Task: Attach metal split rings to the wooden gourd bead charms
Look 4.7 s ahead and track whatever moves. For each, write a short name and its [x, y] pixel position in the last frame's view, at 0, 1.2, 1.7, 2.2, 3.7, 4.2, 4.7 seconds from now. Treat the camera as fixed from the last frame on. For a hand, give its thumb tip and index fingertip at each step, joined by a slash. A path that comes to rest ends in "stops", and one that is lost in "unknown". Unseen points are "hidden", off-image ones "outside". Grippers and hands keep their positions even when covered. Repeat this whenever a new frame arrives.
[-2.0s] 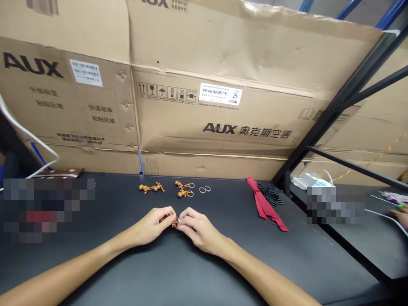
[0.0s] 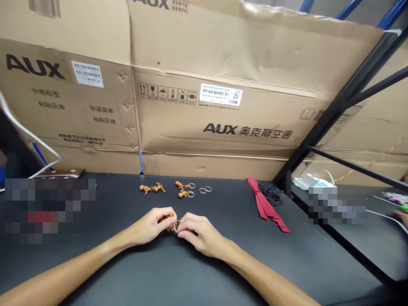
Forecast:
wooden gourd charm: [171, 227] [170, 221] [171, 227] [171, 227] [171, 231] [184, 217] [191, 207]
metal split ring: [177, 226] [181, 222] [181, 222] [181, 223] [182, 224] [193, 207] [196, 202]
left hand: [177, 218]/[174, 228] [178, 225]/[177, 223] [176, 216]/[175, 221] [175, 219]/[176, 224] [179, 219]/[178, 220] [179, 231]/[181, 213] [173, 233]/[177, 208]
right hand: [180, 233]/[178, 237] [184, 224]/[184, 236] [185, 223]/[185, 236] [184, 226]/[184, 236] [184, 219]/[184, 221] [194, 203]/[194, 204] [194, 218]/[198, 206]

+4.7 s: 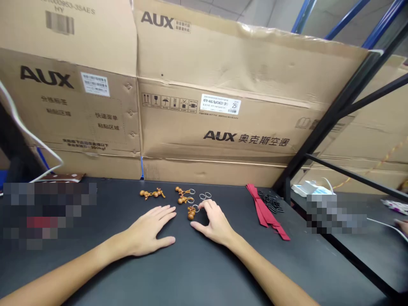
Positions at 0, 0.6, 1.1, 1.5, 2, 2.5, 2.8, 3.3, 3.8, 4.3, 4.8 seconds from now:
wooden gourd charm: [191, 213] [183, 205] stops
wooden gourd charm: [145, 194] [145, 194] [145, 194] [145, 194] [155, 203] [168, 216] [177, 224] [175, 220] [170, 220] [177, 229] [179, 235]
metal split ring: [208, 195] [208, 195] [208, 195] [208, 195] [207, 195] [208, 206] [193, 223] [193, 223] [192, 222] [190, 221] [184, 228]
left hand: [172, 240]/[177, 214] [168, 242]/[175, 214] [168, 244]/[176, 214] [167, 243]/[176, 214] [158, 206]/[159, 193] [156, 209]/[156, 206] [173, 234]/[181, 227] [170, 226]/[177, 224] [168, 218]/[170, 223] [177, 218]/[176, 226] [180, 222]/[179, 229]
right hand: [193, 224]/[198, 212] [196, 232]/[196, 212] [196, 241]/[194, 212] [193, 249]/[189, 218] [202, 212]/[202, 199] [211, 211]/[205, 209] [200, 225]/[192, 221] [198, 226]/[196, 230] [197, 223]/[197, 228] [192, 222]/[193, 230] [183, 227]/[183, 236]

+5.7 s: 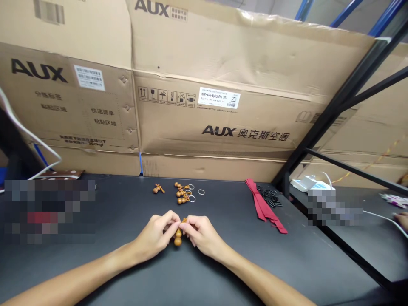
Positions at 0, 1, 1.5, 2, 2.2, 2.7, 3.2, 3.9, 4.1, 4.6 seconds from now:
wooden gourd charm: [178, 237] [172, 235] [171, 234] [176, 238] [176, 239] [171, 233] [173, 234] [173, 231] [177, 226] [186, 211]
left hand: [180, 223]/[178, 229] [180, 218]/[176, 225] [180, 217]/[175, 224] [181, 223]/[177, 230] [181, 222]/[177, 230] [180, 218]/[173, 224] [180, 219]/[175, 226] [178, 217]/[175, 223] [177, 216]/[176, 218] [172, 214]/[170, 211]
right hand: [181, 224]/[189, 236] [177, 242]/[178, 234] [180, 239]/[179, 241] [182, 229]/[186, 235] [181, 230]/[186, 235] [179, 236]/[177, 235] [184, 231]/[184, 235] [185, 232]/[187, 235] [188, 226]/[189, 229] [194, 212]/[196, 214]

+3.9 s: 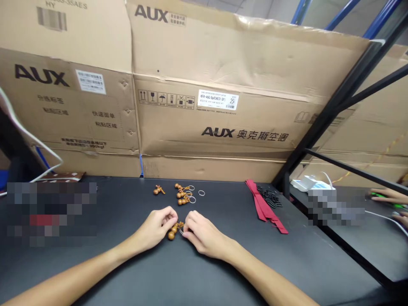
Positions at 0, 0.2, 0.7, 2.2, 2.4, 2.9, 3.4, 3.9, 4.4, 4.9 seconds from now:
wooden gourd charm: [173, 232] [178, 227] [186, 213] [189, 210] [189, 210] [189, 210] [189, 210] [190, 206] [185, 198] [185, 198]
metal split ring: [182, 230] hidden hidden [197, 208] [197, 208] [197, 208] [197, 208] [197, 206] [193, 198] [193, 198]
wooden gourd charm: [158, 190] [158, 190] [158, 190] [158, 190] [158, 190] [171, 198] [186, 207] [202, 216] [194, 215] [175, 216]
metal split ring: [201, 193] [201, 193] [201, 193] [201, 193] [201, 193] [205, 199] [209, 203] [207, 202] [206, 203] [192, 211]
left hand: [178, 218]/[175, 224] [177, 217]/[176, 219] [172, 215]/[170, 212] [169, 227]/[173, 206] [168, 216]/[172, 203] [161, 202]/[165, 203] [164, 206]/[166, 210] [200, 219]/[204, 225] [192, 216]/[200, 216] [182, 216]/[185, 217]
right hand: [186, 233]/[187, 236] [188, 227]/[190, 230] [195, 213]/[196, 215] [198, 217]/[202, 196] [198, 215]/[201, 194] [208, 203]/[202, 200] [210, 204]/[210, 208] [209, 203]/[208, 207] [208, 205]/[208, 209] [194, 213]/[194, 217]

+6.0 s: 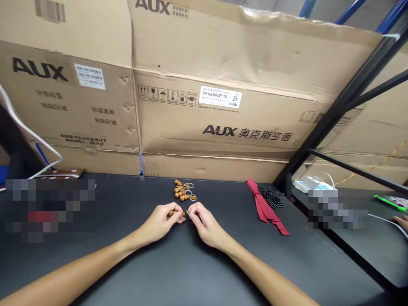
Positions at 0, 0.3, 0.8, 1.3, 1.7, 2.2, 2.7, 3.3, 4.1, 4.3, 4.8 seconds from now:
wooden gourd charm: [173, 213] [172, 214] [173, 216] hidden hidden hidden [184, 227] [173, 216] [171, 214] [171, 214] [175, 213]
left hand: [184, 212]/[184, 217] [184, 211]/[181, 218] [185, 214]/[183, 220] [185, 219]/[186, 223] [185, 226]/[190, 232] [184, 223]/[189, 226] [182, 218]/[185, 224] [180, 214]/[180, 217] stops
right hand: [192, 213]/[193, 219] [189, 213]/[190, 221] [187, 213]/[189, 222] [187, 214]/[187, 222] [187, 214]/[188, 224] [190, 215]/[190, 221] [185, 221]/[189, 231] [190, 214]/[183, 223] [187, 217]/[186, 225] [191, 215]/[187, 221] [187, 216]/[187, 225]

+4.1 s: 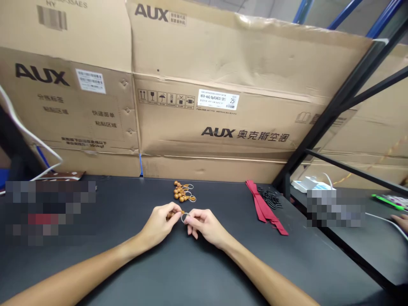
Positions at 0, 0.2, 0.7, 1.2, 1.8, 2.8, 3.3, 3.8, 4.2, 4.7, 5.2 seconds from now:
wooden gourd charm: [171, 215] [171, 215] [174, 214] [177, 208] [180, 203] [180, 203] [180, 203] [180, 203] [180, 203] [180, 205] [178, 213]
metal split ring: [185, 218] [186, 214] [185, 219] [190, 210] [194, 207] [194, 207] [194, 207] [194, 207] [193, 210] [185, 220] [185, 224]
left hand: [181, 212]/[182, 217] [181, 212]/[181, 216] [180, 213]/[182, 216] [176, 209]/[181, 208] [170, 214]/[170, 195] [172, 213]/[170, 195] unknown
right hand: [186, 218]/[186, 226] [190, 216]/[186, 222] [187, 217]/[187, 226] [193, 206]/[195, 215] [196, 219]/[202, 196] unknown

